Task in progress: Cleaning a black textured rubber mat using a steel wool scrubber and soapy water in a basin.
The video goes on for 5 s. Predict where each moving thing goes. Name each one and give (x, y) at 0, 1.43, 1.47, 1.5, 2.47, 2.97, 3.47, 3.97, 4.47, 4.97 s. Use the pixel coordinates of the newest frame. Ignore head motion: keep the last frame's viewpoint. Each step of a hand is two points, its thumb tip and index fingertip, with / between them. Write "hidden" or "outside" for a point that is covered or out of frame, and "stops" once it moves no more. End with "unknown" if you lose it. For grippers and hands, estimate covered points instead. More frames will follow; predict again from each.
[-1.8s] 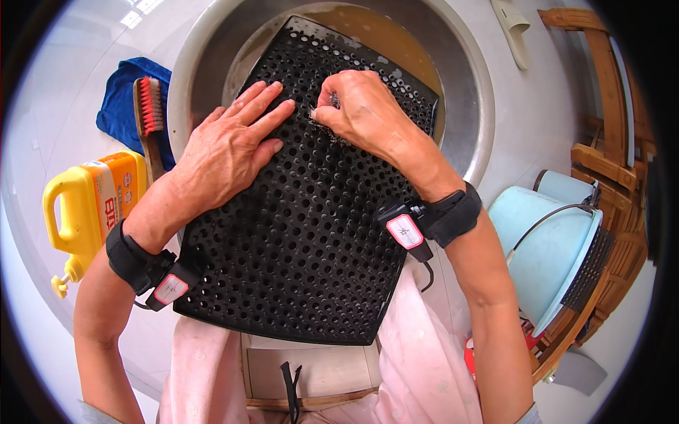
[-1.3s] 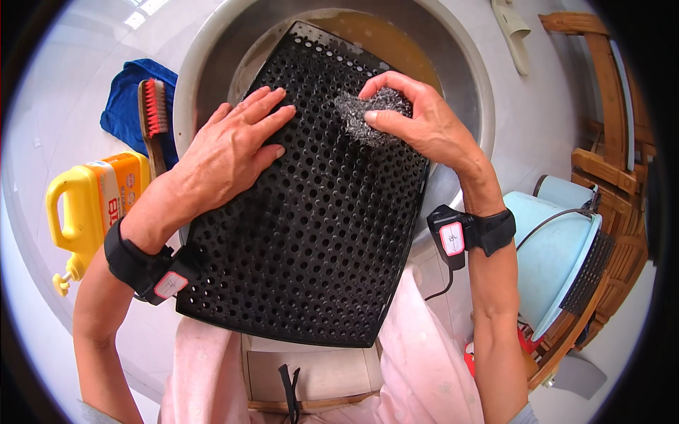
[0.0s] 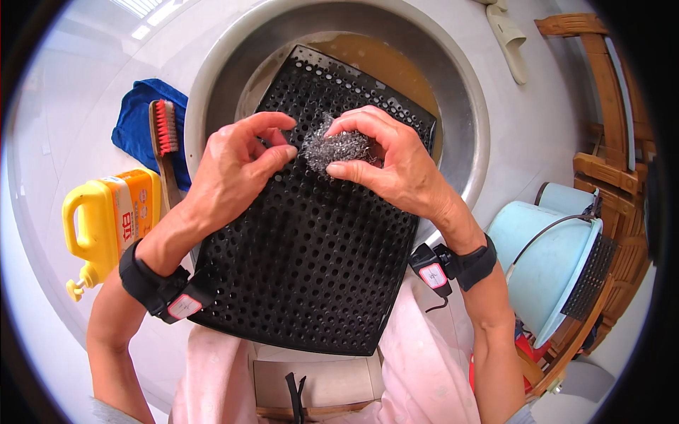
steel wool scrubber: (337, 148) (332, 133) (331, 133) (331, 133) (333, 143) (333, 144) (337, 147) (340, 147) (333, 143) (335, 144)
left hand: (295, 149)/(295, 138) (303, 141)/(308, 136) (303, 142)/(308, 136) (302, 144)/(308, 136) (286, 179)/(308, 163) (283, 179)/(308, 163) (290, 181)/(319, 156) (285, 177)/(308, 166) (284, 179)/(313, 163) (288, 183)/(315, 159)
right hand: (333, 172)/(333, 137) (323, 145)/(317, 131) (322, 145)/(317, 132) (322, 146)/(317, 132) (329, 158)/(321, 149) (330, 155)/(321, 145) (332, 157)/(323, 146) (331, 160)/(327, 149) (322, 158)/(324, 146) (336, 157)/(326, 135)

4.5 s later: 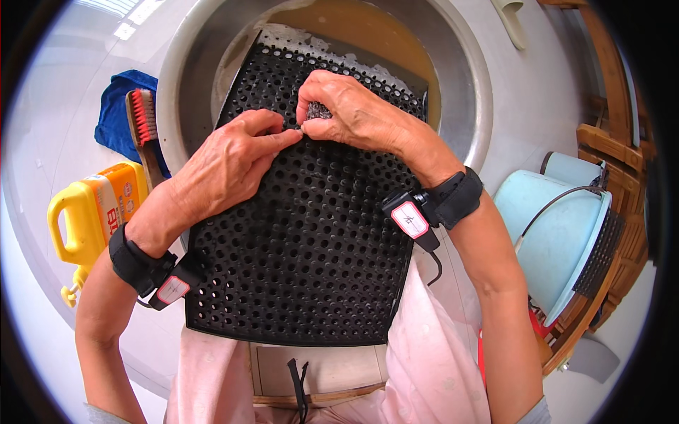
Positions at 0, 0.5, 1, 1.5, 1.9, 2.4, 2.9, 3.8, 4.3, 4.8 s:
steel wool scrubber: (319, 111) (321, 112) (325, 113) (326, 113) (324, 113) (323, 113) (332, 108) (337, 132) (337, 125) (337, 124)
left hand: (267, 154)/(298, 134) (273, 158)/(300, 130) (264, 131)/(303, 119) (275, 134)/(303, 125) (284, 136)/(299, 130) (282, 137)/(300, 132) (251, 139)/(271, 128) (248, 160)/(295, 143) (252, 165)/(300, 145) (263, 162)/(306, 146)
right hand: (308, 128)/(309, 116) (323, 126)/(310, 103) (330, 132)/(312, 104) (320, 131)/(307, 107) (326, 131)/(311, 107) (326, 131)/(310, 107) (326, 127)/(320, 98) (331, 147)/(325, 127) (334, 143)/(328, 122) (333, 146)/(327, 121)

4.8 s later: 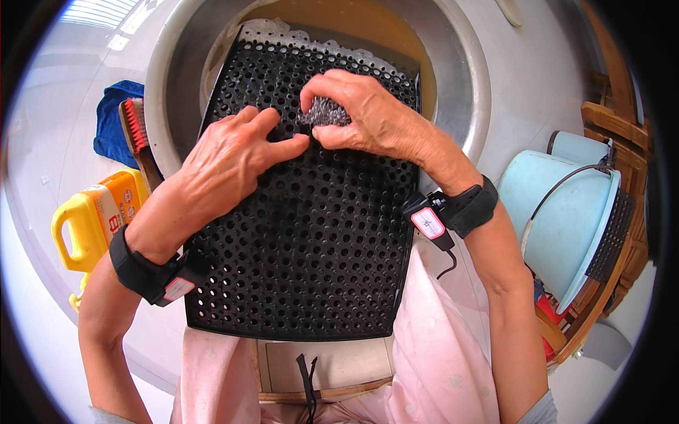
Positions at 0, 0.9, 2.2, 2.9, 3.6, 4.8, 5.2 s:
steel wool scrubber: (326, 113) (319, 114) (333, 143) (322, 160) (317, 142) (319, 151) (320, 149)
left hand: (254, 158)/(296, 138) (243, 161)/(288, 135) (234, 189)/(296, 171) (229, 188)/(285, 166) (226, 193)/(279, 169) (252, 186)/(291, 160) (272, 186)/(298, 162)
right hand: (323, 135)/(316, 110) (307, 129)/(309, 110) (328, 160)/(317, 129) (317, 172)/(313, 156) (306, 155)/(309, 142) (318, 171)/(308, 139) (320, 168)/(308, 139)

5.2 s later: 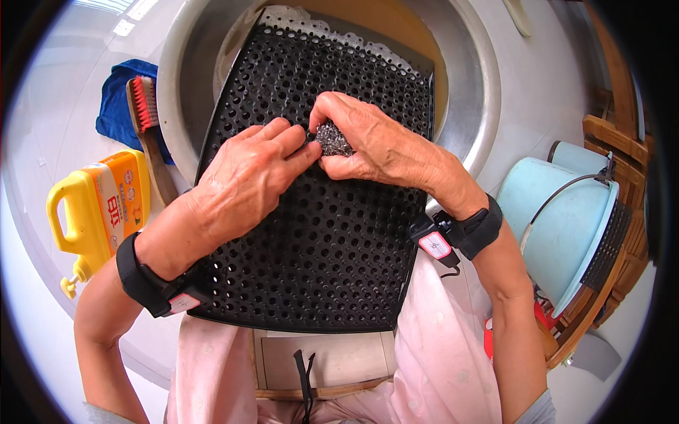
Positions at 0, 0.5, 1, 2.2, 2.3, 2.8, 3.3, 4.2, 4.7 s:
left hand: (283, 173)/(311, 150) (281, 162)/(310, 149) (274, 158)/(304, 147) (254, 183)/(296, 159) (250, 183)/(294, 159) (244, 182)/(298, 153) (247, 179)/(293, 158) (252, 179)/(300, 159) (251, 170)/(297, 152)
right hand: (333, 158)/(323, 128) (336, 155)/(325, 119) (335, 154)/(324, 118) (320, 163)/(316, 128) (320, 162)/(316, 128) (323, 157)/(320, 126) (327, 159)/(325, 127) (333, 151)/(335, 119) (321, 160)/(315, 128)

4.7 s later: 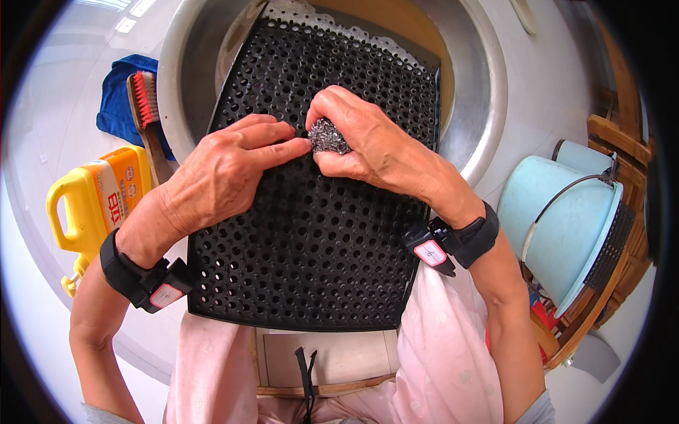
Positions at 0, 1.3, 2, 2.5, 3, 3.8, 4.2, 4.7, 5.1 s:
steel wool scrubber: (329, 137) (323, 130) (317, 128) (322, 130) (326, 130) (326, 136) (365, 100) (378, 123) (366, 122)
right hand: (325, 156)/(318, 124) (318, 145)/(315, 122) (316, 138)/(307, 122) (319, 141)/(311, 124) (323, 140)/(313, 128) (323, 140)/(318, 133) (356, 108)/(351, 97) (369, 129)/(370, 113) (354, 127)/(359, 111)

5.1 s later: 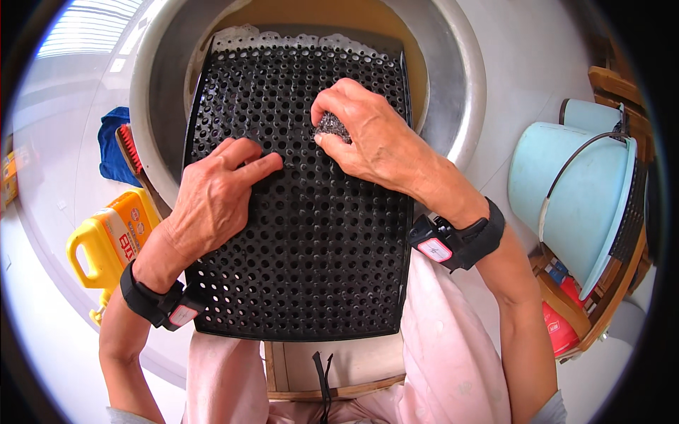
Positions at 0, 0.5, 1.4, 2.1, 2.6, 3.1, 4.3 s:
steel wool scrubber: (333, 127) (340, 126) (354, 133) (353, 132) (351, 132) (336, 129) (322, 149)
left hand: (242, 184)/(276, 161) (252, 179)/(278, 164) (260, 199)/(300, 170) (262, 191)/(295, 164) (263, 190)/(294, 168) (256, 197)/(290, 172) (260, 196)/(298, 165)
right hand: (322, 135)/(323, 117) (329, 135)/(329, 114) (339, 153)/(344, 131) (336, 152)/(343, 131) (336, 152)/(341, 130) (313, 152)/(326, 132) (321, 169)/(309, 146)

